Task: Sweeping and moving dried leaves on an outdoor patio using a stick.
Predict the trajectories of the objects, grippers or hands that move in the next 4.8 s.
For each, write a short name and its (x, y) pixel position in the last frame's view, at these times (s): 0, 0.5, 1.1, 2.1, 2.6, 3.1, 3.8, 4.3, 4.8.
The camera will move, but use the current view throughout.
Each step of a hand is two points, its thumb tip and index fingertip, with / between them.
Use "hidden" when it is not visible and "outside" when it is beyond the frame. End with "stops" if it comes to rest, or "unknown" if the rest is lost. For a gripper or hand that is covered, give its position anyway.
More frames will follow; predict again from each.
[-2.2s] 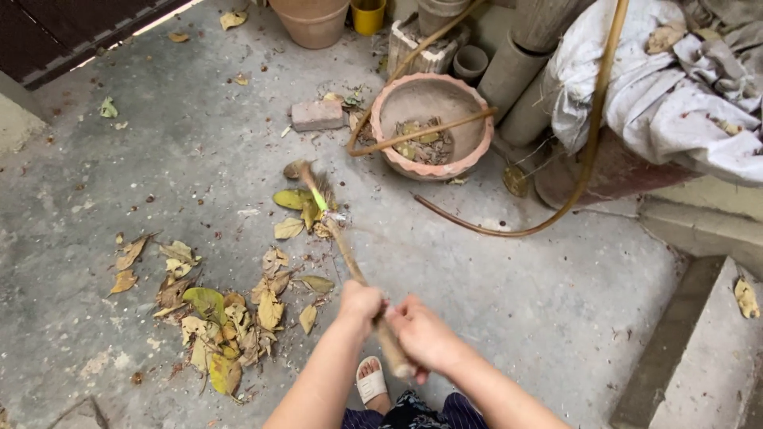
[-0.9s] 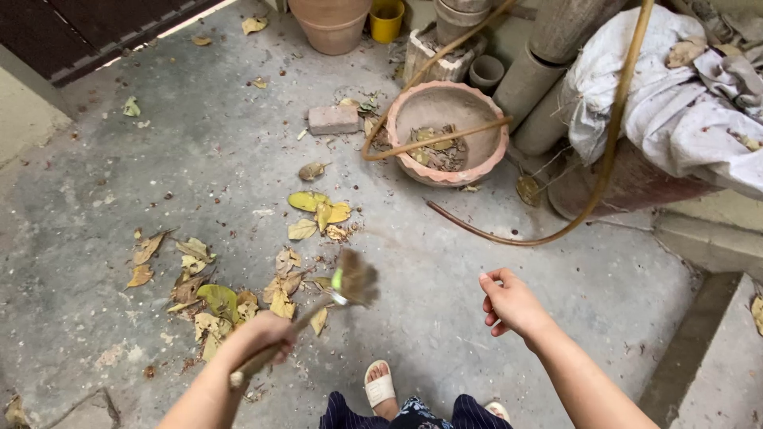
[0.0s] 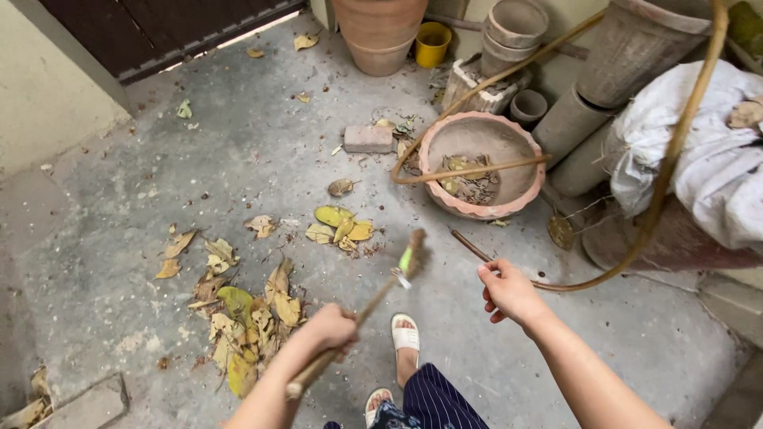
short broom with wooden handle and green band: (373, 304) (352, 271) (313, 226) (344, 195) (255, 150) (327, 120) (285, 98) (321, 50) (354, 20)
round brown leaf: (341, 187) (341, 187) (341, 187) (341, 187) (341, 187) (341, 187) (271, 151) (257, 138) (257, 138)
left hand: (352, 337)/(358, 329) (339, 295)/(340, 299) (303, 256)/(306, 257) (336, 215)/(335, 219) (262, 174)/(265, 179) (315, 139)/(316, 141) (296, 117)/(297, 118) (329, 67)/(333, 68) (352, 38)/(353, 41)
right hand: (480, 270)/(482, 275) (498, 238)/(501, 245) (494, 206)/(496, 214) (473, 153)/(477, 163) (429, 121)/(434, 130) (404, 91)/(408, 102) (421, 51)/(424, 61) (373, 29)/(378, 53) (374, 31)/(373, 45)

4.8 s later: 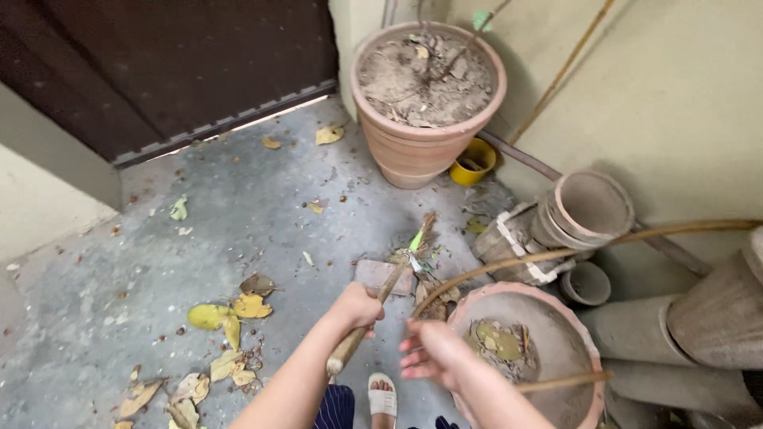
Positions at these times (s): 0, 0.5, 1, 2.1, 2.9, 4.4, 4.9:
short broom with wooden handle and green band: (389, 285) (411, 277) (419, 247) (416, 196) (359, 207) (434, 252) (430, 232)
left hand: (381, 314)/(382, 315) (398, 285)/(393, 287) (420, 243)/(419, 242) (405, 191)/(401, 190) (374, 221)/(375, 220) (350, 234)/(343, 222) (326, 238)/(317, 228)
right hand: (410, 324)/(405, 336) (498, 311)/(490, 318) (501, 312)/(491, 315) (487, 300)/(479, 303) (465, 280)/(457, 284) (460, 283)/(457, 292) (472, 268)/(475, 275)

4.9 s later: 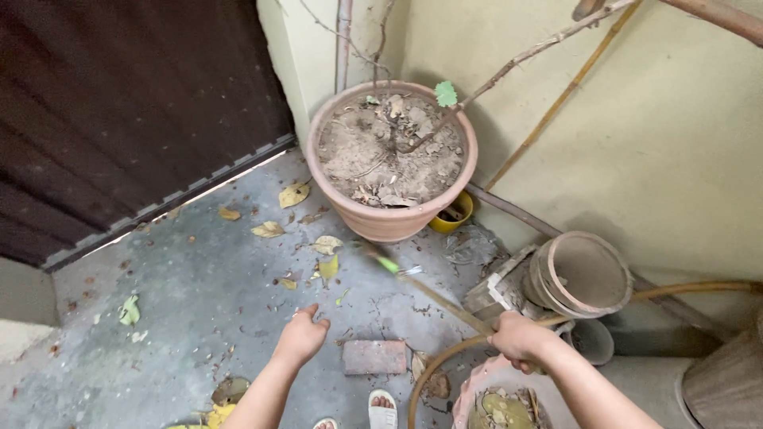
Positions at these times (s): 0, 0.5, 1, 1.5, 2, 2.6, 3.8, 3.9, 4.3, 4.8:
short broom with wooden handle and green band: (439, 299) (383, 305) (363, 231) (335, 241) (225, 253) (283, 190) (273, 166) (278, 151) (329, 140) (254, 137)
broad pale yellow spotted leaf: (293, 194) (293, 194) (293, 194) (293, 194) (293, 194) (293, 194) (293, 194) (293, 194) (293, 194) (171, 112)
left hand: (325, 320)/(312, 305) (295, 321)/(281, 305) (253, 279)/(228, 259) (203, 269)/(180, 251) (163, 270)/(143, 253) (147, 227)/(129, 204) (181, 179)/(161, 158) (179, 176)/(158, 154) (166, 174)/(146, 152) (138, 173)/(115, 158)
right hand: (491, 340)/(495, 345) (426, 339)/(430, 341) (408, 262)/(412, 267) (367, 262)/(368, 267) (290, 268)/(291, 275) (309, 216)/(311, 225) (327, 178)/(328, 177) (332, 167)/(333, 165) (357, 160)/(364, 169) (291, 148)/(293, 149)

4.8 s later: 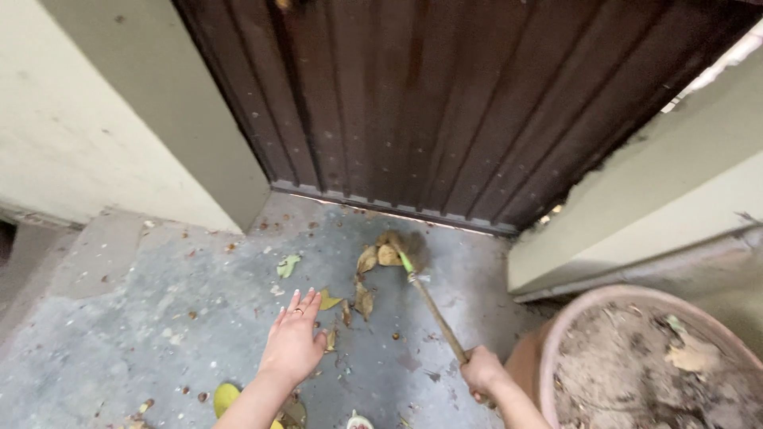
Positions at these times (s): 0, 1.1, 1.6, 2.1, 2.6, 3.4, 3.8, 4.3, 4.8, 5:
short broom with wooden handle and green band: (435, 313) (409, 221) (330, 218) (345, 200) (395, 218) (297, 223) (368, 225) (392, 250) (264, 225) (214, 214)
broad pale yellow spotted leaf: (390, 255) (271, 226) (262, 230) (231, 258) stops
crumpled pale green leaf: (287, 266) (287, 266) (287, 266) (287, 266) (287, 266) (227, 217) (131, 229) stops
left hand: (321, 335)/(315, 294) (292, 274)/(271, 253) (263, 250)/(240, 231) (256, 251)/(229, 232) (254, 245)/(232, 223) (245, 249)/(224, 226) (242, 252)/(221, 229) (242, 244)/(220, 223) (174, 245)/(147, 225) (147, 258)/(116, 242)
right hand: (462, 367)/(461, 364) (439, 247)/(443, 251) (369, 239)/(371, 236) (385, 220)/(384, 218) (416, 234)/(417, 242) (333, 236)/(333, 240) (391, 246)/(394, 254) (401, 261)/(401, 261) (274, 228)/(276, 229) (233, 217)/(235, 220)

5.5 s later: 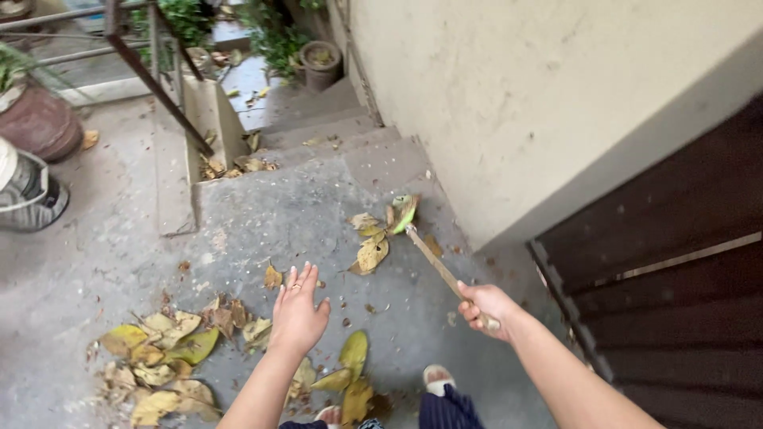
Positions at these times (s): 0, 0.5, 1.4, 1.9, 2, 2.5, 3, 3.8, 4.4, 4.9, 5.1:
short broom with wooden handle and green band: (438, 266) (426, 235) (363, 379) outside outside (410, 321) (408, 214) (356, 238) (317, 411) (332, 384) (335, 336)
oval yellow-green leaf: (353, 353) (353, 353) (353, 353) (353, 353) (353, 353) (353, 353) (315, 244) (302, 152) stops
broad pale yellow spotted leaf: (372, 253) (372, 253) (372, 253) (372, 253) (372, 253) (372, 253) (342, 238) (341, 186) stops
left hand: (326, 302)/(311, 266) (326, 323)/(299, 291) outside outside outside outside (341, 391)/(298, 392) (317, 418)/(273, 420) outside outside outside
right hand: (458, 285)/(459, 298) (464, 269)/(481, 286) (438, 356)/(432, 339) (458, 422)/(446, 408) (456, 421)/(444, 410) (449, 279)/(450, 269) (444, 188)/(446, 180) (406, 216)/(413, 209) (358, 362)/(356, 351) (369, 344)/(377, 325) (370, 304)/(380, 287)

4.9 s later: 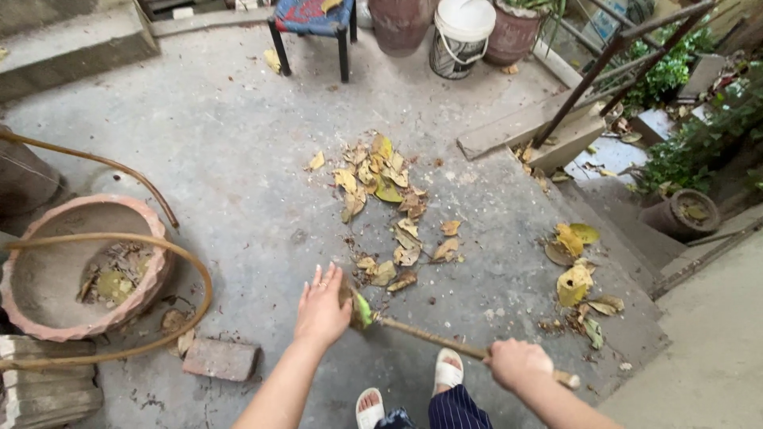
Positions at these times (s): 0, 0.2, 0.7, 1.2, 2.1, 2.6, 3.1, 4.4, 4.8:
short broom with wooden handle and green band: (429, 337) (470, 325) (567, 291) (637, 246) (432, 225) (409, 246) (493, 231) (552, 177) (442, 145)
left hand: (347, 302)/(336, 267) (359, 290)/(348, 256) (415, 262)/(404, 230) (445, 236)/(433, 206) (361, 226)/(350, 199) (345, 217)/(337, 190) (384, 191)/(376, 166) (424, 159)/(418, 136) (370, 147)/(367, 124)
right hand: (481, 362)/(498, 365) (519, 349)/(538, 356) (621, 317)/(634, 321) (687, 277)/(699, 291) (483, 249)/(486, 248) (447, 263)/(449, 264) (541, 252)/(539, 251) (597, 204)/(601, 212) (480, 171)/(484, 174)

